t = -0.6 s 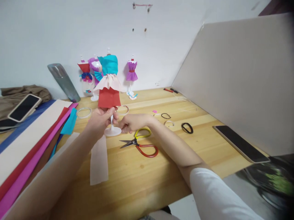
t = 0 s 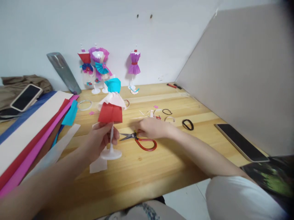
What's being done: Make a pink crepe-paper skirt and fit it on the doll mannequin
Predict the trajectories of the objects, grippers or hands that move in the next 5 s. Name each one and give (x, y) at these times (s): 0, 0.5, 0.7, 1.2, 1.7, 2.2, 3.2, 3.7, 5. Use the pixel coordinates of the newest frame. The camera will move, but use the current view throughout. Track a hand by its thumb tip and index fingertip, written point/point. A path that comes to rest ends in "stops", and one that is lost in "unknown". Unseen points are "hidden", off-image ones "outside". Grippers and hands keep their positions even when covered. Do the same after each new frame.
doll mannequin in teal, pale pink and red paper dress: (112, 110) (112, 121) (107, 119) (106, 121) (106, 121) (111, 122) (107, 117) (112, 121) (112, 120)
scissors with red and yellow handles: (140, 138) (139, 138) (144, 136) (142, 129) (130, 132) (134, 131) (147, 131) (154, 131) (146, 128)
left hand: (116, 122)/(115, 132) (116, 133)/(115, 143) (112, 132)/(113, 139) (108, 133)/(114, 136) (107, 134)/(108, 148) (113, 138)/(115, 144) (110, 131)/(111, 137) (113, 137)/(112, 147) (116, 136)/(116, 143)
right hand: (140, 134)/(140, 135) (144, 137)/(135, 134) (150, 137)/(143, 134) (148, 134)/(129, 135) (134, 139)/(121, 143) (138, 147)/(123, 139) unknown

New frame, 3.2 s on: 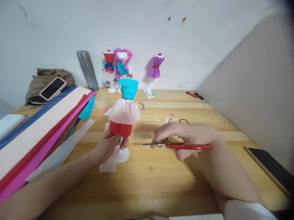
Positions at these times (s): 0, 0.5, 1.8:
doll mannequin in teal, pale pink and red paper dress: (124, 117) (129, 123) (128, 121)
scissors with red and yellow handles: (170, 141) (179, 143) (167, 137)
left hand: (126, 132)/(125, 139) (129, 140)/(126, 150) (130, 138)/(129, 145)

